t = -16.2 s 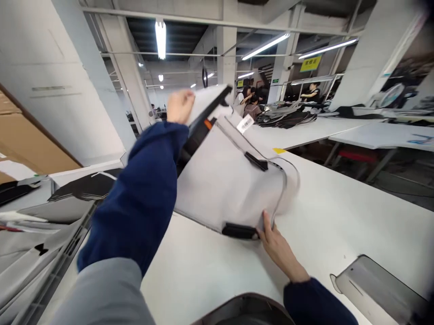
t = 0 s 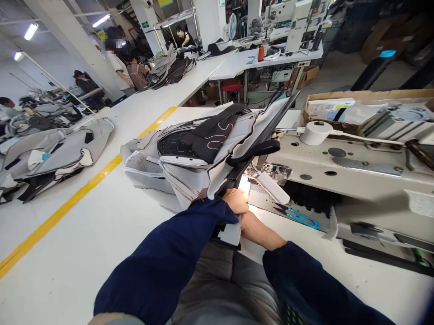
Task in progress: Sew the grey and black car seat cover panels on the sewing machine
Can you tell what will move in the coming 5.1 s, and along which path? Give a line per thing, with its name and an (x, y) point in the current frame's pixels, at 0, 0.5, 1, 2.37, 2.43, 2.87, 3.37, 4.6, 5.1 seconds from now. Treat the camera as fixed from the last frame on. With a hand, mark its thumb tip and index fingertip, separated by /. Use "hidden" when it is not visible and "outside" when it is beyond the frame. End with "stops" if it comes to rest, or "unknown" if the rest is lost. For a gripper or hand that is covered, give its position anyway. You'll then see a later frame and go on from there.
grey and black car seat cover: (207, 153) (209, 160) (213, 168) (210, 149) (212, 146) (211, 144) (209, 147) hidden hidden

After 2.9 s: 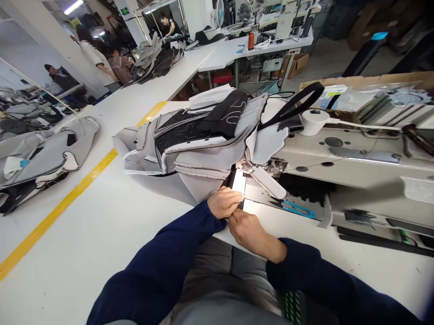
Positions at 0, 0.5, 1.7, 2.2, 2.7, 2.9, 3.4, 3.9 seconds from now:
grey and black car seat cover: (203, 140) (201, 143) hidden hidden (212, 131) (203, 140) (194, 139) (195, 139)

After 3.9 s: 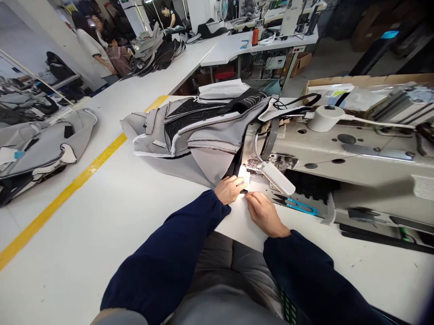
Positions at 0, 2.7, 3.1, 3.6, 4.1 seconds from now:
left hand: (239, 189)/(245, 187) (222, 196)/(211, 190) (233, 192)/(241, 189) (238, 190)/(240, 186) (242, 180)/(243, 177)
right hand: (249, 202)/(242, 199) (234, 196)/(233, 191) (238, 202)/(240, 192) (237, 203)/(238, 193) (239, 192)/(241, 184)

